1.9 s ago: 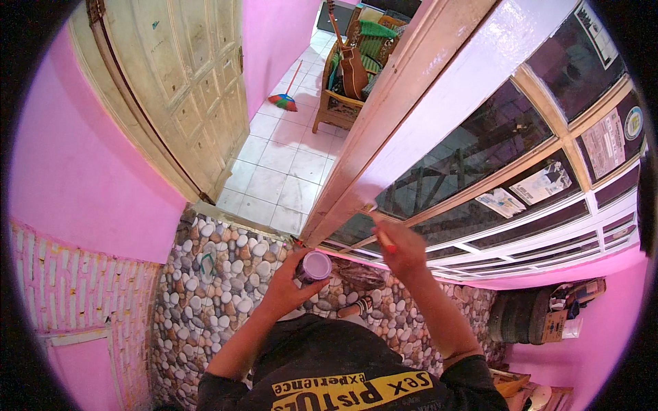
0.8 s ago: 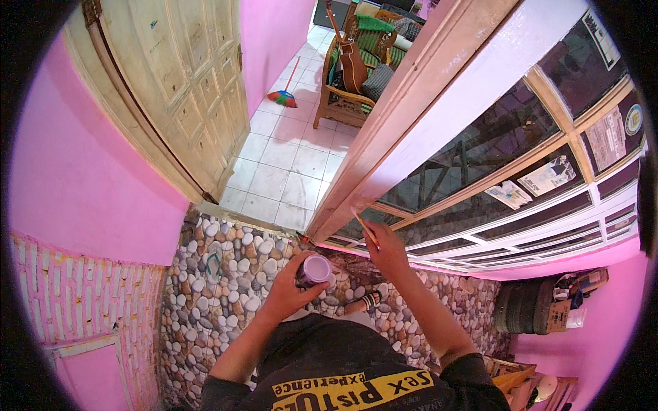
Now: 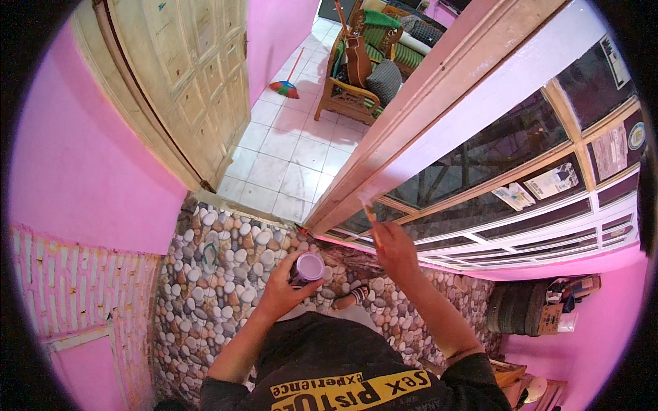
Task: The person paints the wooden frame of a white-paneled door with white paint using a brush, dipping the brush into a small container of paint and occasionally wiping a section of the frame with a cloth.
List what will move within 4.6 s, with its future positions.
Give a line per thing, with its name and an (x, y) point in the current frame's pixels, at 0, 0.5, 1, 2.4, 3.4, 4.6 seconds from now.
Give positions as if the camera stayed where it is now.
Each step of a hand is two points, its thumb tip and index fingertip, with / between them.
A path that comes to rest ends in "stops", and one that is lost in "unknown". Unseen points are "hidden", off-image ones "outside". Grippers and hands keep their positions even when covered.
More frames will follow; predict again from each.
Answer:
small paint container: (308, 268) (313, 269) (312, 269) (317, 266) (319, 264) (327, 261)
wooden-handled paintbrush: (371, 218) (384, 203) (374, 217) (397, 215) (390, 196) (407, 246)
left hand: (320, 283)/(305, 251) (324, 284)/(309, 251) (323, 284)/(309, 252) (329, 282)/(315, 250) (330, 280)/(317, 247) (338, 278)/(324, 243)
right hand: (376, 233)/(375, 221) (384, 216)/(385, 202) (374, 229)/(375, 218) (396, 219)/(401, 217) (388, 201)/(393, 199) (421, 254)/(416, 249)

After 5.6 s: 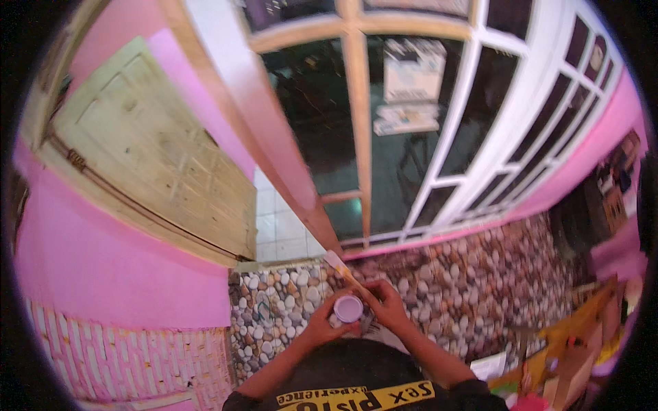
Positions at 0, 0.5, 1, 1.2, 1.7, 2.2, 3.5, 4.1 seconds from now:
small paint container: (347, 309) (342, 312) (346, 293) (350, 293) (361, 293) (368, 293) (297, 289) (281, 285)
wooden-handled paintbrush: (349, 276) (338, 287) (346, 273) (350, 274) (359, 278) (364, 276) (280, 266) (261, 265)
brown cloth rag: (385, 267) (385, 267) (385, 267) (385, 267) (385, 267) (387, 264) (362, 251) (349, 212)
left hand: (355, 324)/(348, 291) (352, 326)/(345, 296) (354, 306)/(350, 281) (357, 303)/(352, 283) (367, 300)/(364, 284) (373, 301)/(371, 284) (312, 299)/(294, 272) (297, 290)/(274, 268)
right hand: (364, 292)/(362, 285) (358, 304)/(355, 297) (385, 293)/(387, 293) (406, 289)/(408, 291) (425, 265)/(427, 268) (425, 262)/(423, 261) (367, 221)/(361, 211) (346, 190)/(337, 182)

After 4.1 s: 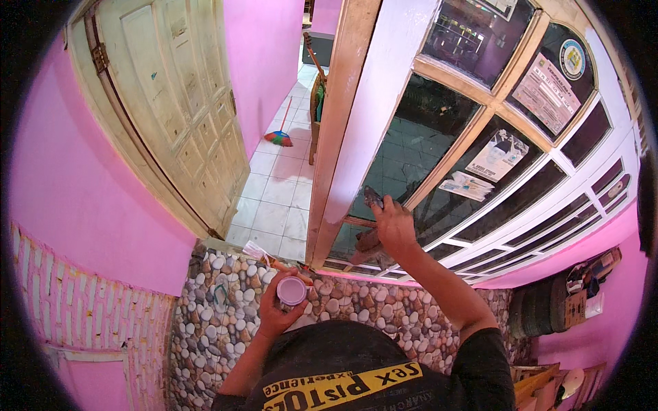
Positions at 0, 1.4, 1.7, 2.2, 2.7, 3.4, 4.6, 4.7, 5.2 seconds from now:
small paint container: (291, 292) (278, 293) (274, 296) (272, 296) (279, 291) (276, 290) (278, 290) (280, 288) (275, 285)
wooden-handled paintbrush: (276, 264) (266, 268) (260, 272) (260, 271) (264, 265) (260, 265) (263, 264) (266, 265) (259, 260)
brown cloth rag: (367, 238) (363, 252) (371, 246) (369, 256) (359, 254) (375, 232) (412, 203) (415, 194) (407, 158)
left hand: (306, 301)/(289, 272) (294, 303)/(277, 275) (290, 306)/(272, 278) (289, 305)/(271, 277) (294, 301)/(277, 272) (292, 300)/(275, 274) (294, 300)/(276, 272) (296, 299)/(278, 271) (291, 294)/(273, 266)
right hand: (381, 219)/(375, 208) (372, 227)/(372, 221) (381, 214)/(380, 208) (380, 211)/(377, 212) (392, 168)/(391, 182) (396, 143)/(395, 165) (461, 69)/(461, 87) (458, 51)/(458, 68) (456, 26)/(456, 43)

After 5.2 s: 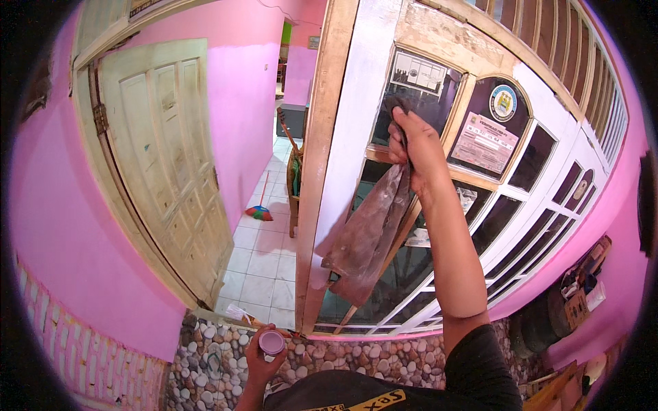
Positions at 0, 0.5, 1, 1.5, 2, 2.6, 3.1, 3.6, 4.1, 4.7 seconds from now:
small paint container: (271, 343) (274, 341) (272, 344) (270, 346) (272, 346) (272, 349) (276, 351) (276, 362) (286, 358) (297, 357)
wooden-handled paintbrush: (255, 323) (259, 321) (256, 324) (254, 325) (256, 325) (256, 328) (262, 327) (260, 339) (271, 336) (284, 333)
brown cloth rag: (370, 226) (376, 232) (372, 229) (370, 241) (365, 232) (358, 318) (329, 355) (321, 342) (335, 346) (335, 346)
left hand: (287, 350)/(268, 327) (290, 350)/(273, 326) (287, 352)/(270, 329) (285, 352)/(267, 331) (285, 353)/(268, 332) (285, 357)/(269, 335) (295, 359)/(276, 333) (291, 370)/(272, 347) (301, 366)/(283, 342) (306, 365)/(297, 340)
right hand: (397, 113)/(398, 127) (393, 113)/(391, 126) (395, 109)/(394, 124) (392, 125)/(389, 141) (391, 122)/(388, 139) (372, 267)/(375, 277) (350, 337)/(352, 335) (346, 330)/(344, 332) (392, 366)/(395, 364) (320, 349)/(315, 351)

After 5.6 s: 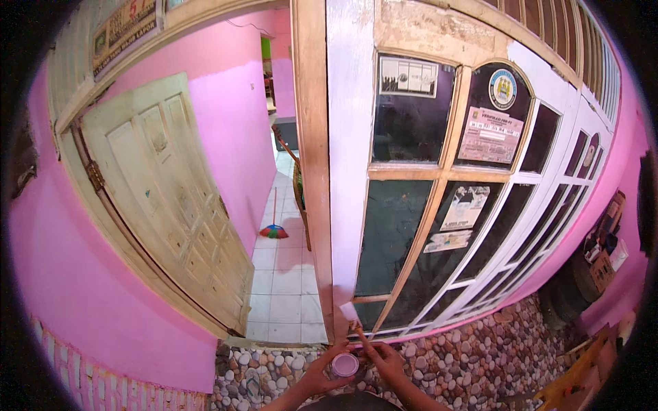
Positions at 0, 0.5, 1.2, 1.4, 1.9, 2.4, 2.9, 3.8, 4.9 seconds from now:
small paint container: (344, 366) (351, 339) (360, 314) (356, 310) (354, 311) (357, 315) (356, 314) (358, 305) (324, 326)
wooden-handled paintbrush: (360, 334) (430, 302) (415, 305) (391, 306) (374, 302) (380, 308) (392, 309) (399, 298) (420, 101)
left hand: (353, 378)/(349, 349) (365, 352)/(348, 327) (370, 328)/(363, 295) (364, 325)/(359, 293) (363, 327)/(358, 295) (366, 331)/(361, 299) (366, 329)/(357, 298) (368, 321)/(357, 289) (339, 336)/(322, 311)
right hand: (367, 348)/(364, 346) (458, 308)/(445, 303) (445, 303)/(439, 300) (406, 306)/(407, 302) (372, 304)/(378, 297) (379, 307)/(383, 304) (416, 300)/(411, 302) (422, 296)/(411, 298) (430, 123)/(431, 105)

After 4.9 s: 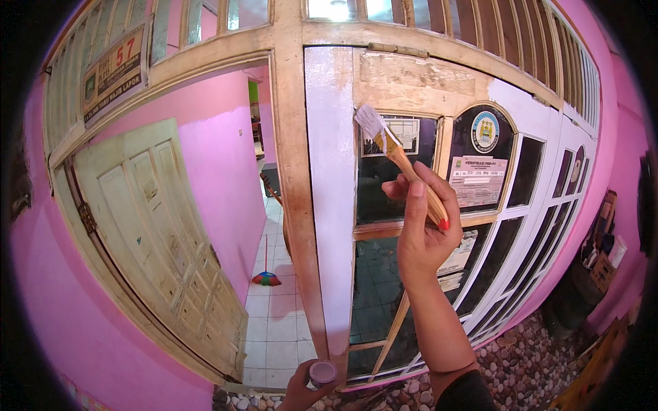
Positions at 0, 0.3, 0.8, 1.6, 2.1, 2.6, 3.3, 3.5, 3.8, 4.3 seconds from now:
small paint container: (322, 374) (320, 374) (320, 373) (318, 375) (318, 376) (318, 376) (321, 375) (322, 374) (332, 354) (331, 356)
wooden-handled paintbrush: (402, 162) (397, 177) (398, 172) (390, 189) (390, 189) (391, 202) (390, 209) (405, 243) (383, 334) (356, 356)
left hand: (337, 383)/(319, 360) (335, 383)/(318, 360) (335, 383)/(318, 359) (333, 385)/(317, 362) (332, 386)/(317, 363) (332, 387)/(316, 363) (334, 387)/(318, 363) (335, 385)/(316, 360) (342, 368)/(324, 341) (342, 369)/(328, 339)
right hand: (412, 185)/(414, 165) (405, 196)/(406, 179) (409, 194)/(409, 175) (401, 203)/(401, 187) (400, 205)/(402, 187) (401, 220)/(402, 204) (399, 226)/(402, 209) (420, 261)/(416, 252) (399, 327)/(397, 325) (353, 360)/(353, 351)

